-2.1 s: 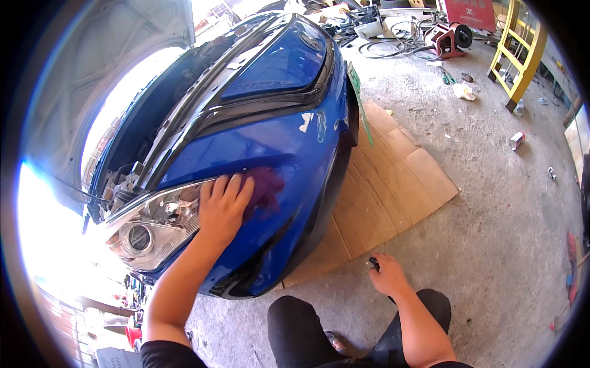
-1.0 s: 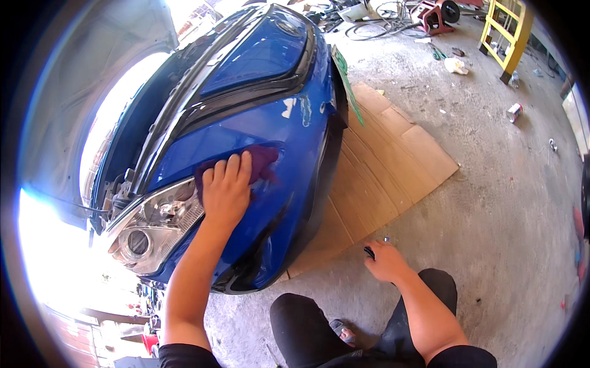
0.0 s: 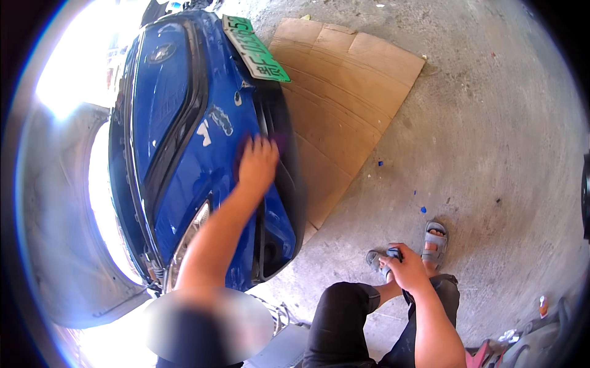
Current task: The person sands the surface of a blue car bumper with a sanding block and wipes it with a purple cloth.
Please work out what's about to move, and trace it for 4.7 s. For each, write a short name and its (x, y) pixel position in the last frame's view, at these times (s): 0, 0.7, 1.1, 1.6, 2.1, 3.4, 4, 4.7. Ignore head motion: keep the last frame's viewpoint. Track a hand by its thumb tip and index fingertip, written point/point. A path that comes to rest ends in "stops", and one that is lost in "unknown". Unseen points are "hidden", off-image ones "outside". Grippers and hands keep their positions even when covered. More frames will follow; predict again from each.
purple cloth: (262, 145) (243, 96) (258, 117) (254, 152) (312, 242) (229, 127) (219, 87) (216, 116)
dark rectangular sanding block: (394, 257) (388, 267) (383, 273) (392, 277) (377, 265) (134, 92) (140, 85) (142, 84)
left hand: (268, 160)/(270, 145) (248, 108)/(248, 103) (263, 130)/(262, 127) (272, 163)/(270, 161) (288, 226)/(289, 230) (124, 96)/(132, 92) (129, 84)/(137, 83) (133, 82)/(138, 88)
right hand: (387, 259)/(388, 249) (384, 255)/(387, 249) (382, 261)/(385, 254) (391, 268)/(394, 261) (386, 241)/(382, 234) (229, 124)/(236, 103) (214, 93)/(220, 75) (209, 125)/(215, 106)

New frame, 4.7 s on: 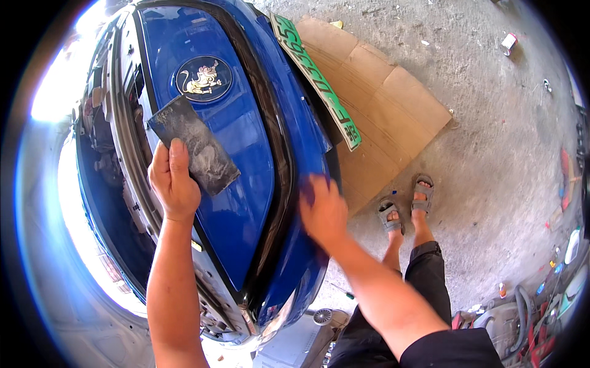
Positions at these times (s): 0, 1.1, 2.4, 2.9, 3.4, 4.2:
purple cloth: (311, 191) (323, 217) (330, 157) (320, 136) (329, 145) (332, 172)
dark rectangular sanding block: (195, 145) (192, 145) (191, 155) (192, 154) (193, 152) (184, 157)
left hand: (176, 141)/(186, 152) (173, 146)/(181, 139) (173, 160)/(180, 144) (172, 158)/(177, 143) (173, 155)/(181, 143) (163, 158)/(169, 146)
right hand: (300, 200)/(308, 179) (309, 221)/(322, 202) (322, 161)/(333, 149) (310, 128)/(318, 128) (318, 143)/(325, 144) (324, 165)/(326, 162)

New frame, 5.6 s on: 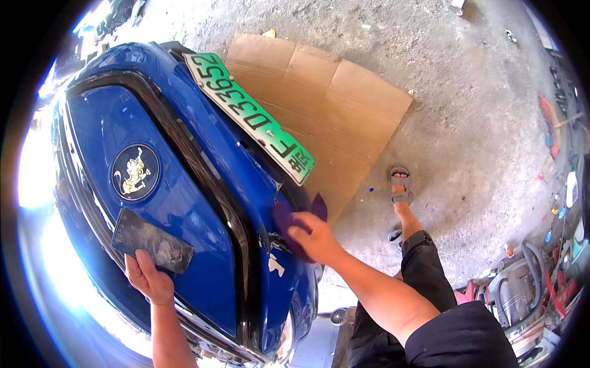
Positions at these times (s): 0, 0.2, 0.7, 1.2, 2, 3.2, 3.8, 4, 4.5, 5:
purple cloth: (295, 222) (295, 218) (304, 216) (280, 175) (253, 157) (164, 59) (189, 70) (185, 76) (247, 128) (252, 123)
dark rectangular sanding block: (153, 241) (153, 238) (157, 238) (159, 236) (170, 238) (193, 258) (195, 266) (198, 268) (191, 259) (133, 240)
left hand: (138, 254)/(138, 237) (137, 247)/(141, 234) (143, 246)/(144, 230) (149, 243)/(154, 238) (168, 251)/(166, 252) (190, 267)/(182, 268) (194, 273)/(186, 273) (193, 275)/(187, 276) (188, 268)/(182, 270) (126, 247)/(131, 241)
right hand: (290, 228)/(292, 210) (285, 214)/(291, 184) (286, 216)/(280, 193) (255, 185)/(260, 158) (231, 168)/(216, 147) (161, 79)/(147, 70) (175, 81)/(181, 66) (177, 85)/(183, 70) (224, 137)/(231, 119) (237, 85)/(241, 78)

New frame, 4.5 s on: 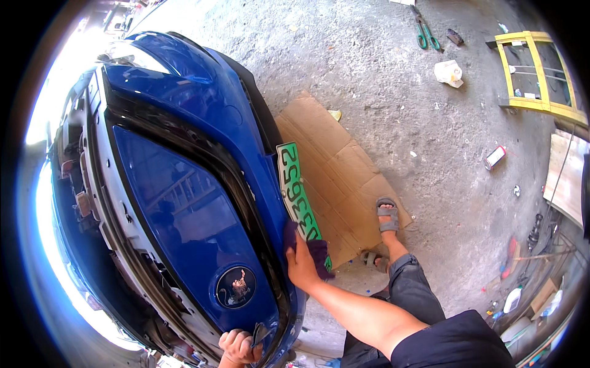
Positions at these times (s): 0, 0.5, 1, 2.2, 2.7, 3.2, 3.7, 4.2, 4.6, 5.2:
purple cloth: (309, 250) (318, 255) (314, 134) (227, 78) (210, 76) (215, 67) (224, 53) (223, 56) (216, 61) (235, 67)
dark rectangular sanding block: (259, 335) (232, 333) (115, 139) (120, 135) (121, 139) (121, 130) (121, 130) (121, 136) (119, 145) (120, 140)
left hand: (258, 341)/(250, 339) (228, 340)/(224, 331) (96, 147)/(100, 144) (97, 139)/(105, 133) (98, 142)/(106, 137) (99, 134)/(109, 128) (99, 134)/(110, 129) (100, 137)/(110, 134) (99, 146)/(106, 142) (101, 139)/(111, 137)
right hand: (289, 249)/(295, 231) (317, 220)/(318, 205) (274, 149)/(270, 147) (200, 111)/(196, 88) (188, 108)/(172, 90) (199, 89)/(186, 81) (197, 68)/(197, 54) (206, 63)/(207, 53) (215, 66)/(213, 58) (225, 71)/(224, 64)

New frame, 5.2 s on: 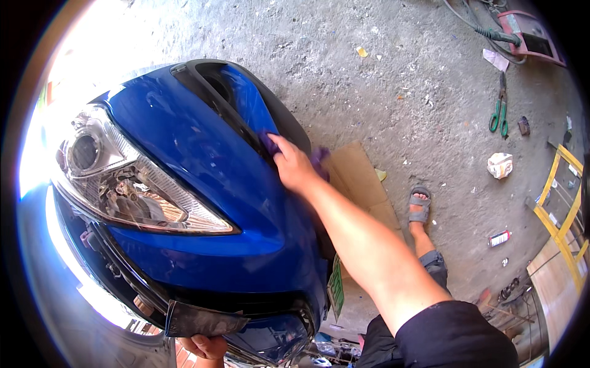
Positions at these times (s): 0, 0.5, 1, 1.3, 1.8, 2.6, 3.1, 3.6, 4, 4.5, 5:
purple cloth: (290, 154) (291, 157) (296, 197) (307, 178) (293, 163) (311, 278) (369, 303) (472, 295) (464, 312) (376, 334) (299, 318)
dark rectangular sanding block: (206, 321) (205, 325) (204, 321) (204, 315) (201, 308) (213, 341) (311, 366) (362, 367) (364, 356) (360, 357) (344, 366)
left hand: (196, 338)/(180, 305) (195, 341)/(172, 316) (194, 338)/(177, 308) (193, 336)/(182, 305) (190, 320)/(187, 303) (196, 353)/(191, 339) (302, 366)/(309, 366) outside (355, 358)/(362, 357) (353, 360)/(357, 359) (339, 366)/(343, 366)
right hand: (278, 159)/(273, 140) (276, 165)/(274, 144) (296, 212)/(299, 186) (291, 196)/(293, 174) (282, 184)/(283, 160) (302, 288)/(287, 282) (380, 298)/(374, 285) (477, 281)/(466, 286) (459, 315)/(462, 306) (376, 340)/(373, 327) (293, 326)/(292, 309)

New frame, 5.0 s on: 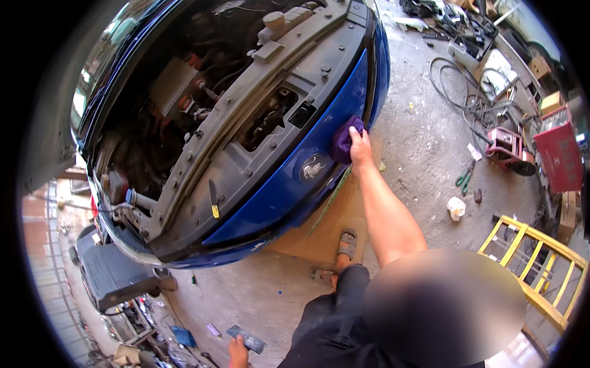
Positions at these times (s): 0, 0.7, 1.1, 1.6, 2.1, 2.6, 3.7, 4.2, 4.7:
purple cloth: (347, 140) (341, 144) (266, 222) (245, 225) (254, 232) (258, 221) (228, 229) (290, 198) (285, 169)
dark rectangular sanding block: (246, 339) (219, 321) (207, 304) (206, 305) (206, 304) (207, 304) (209, 308) (206, 308) (223, 285)
left hand: (239, 335)/(243, 341) (213, 314)/(212, 321) (201, 299)/(199, 305) (203, 298)/(200, 305) (201, 298)/(198, 304) (203, 297)/(200, 305) (205, 303)/(204, 310) (202, 302)/(201, 308) (220, 282)/(215, 285)
right hand: (352, 130)/(354, 125) (333, 156)/(346, 145) (251, 229)/(267, 221) (234, 235)/(250, 224) (239, 236)/(258, 230) (245, 231)/(261, 220) (218, 240)/(228, 230) (279, 200)/(297, 197) (270, 180)/(288, 169)

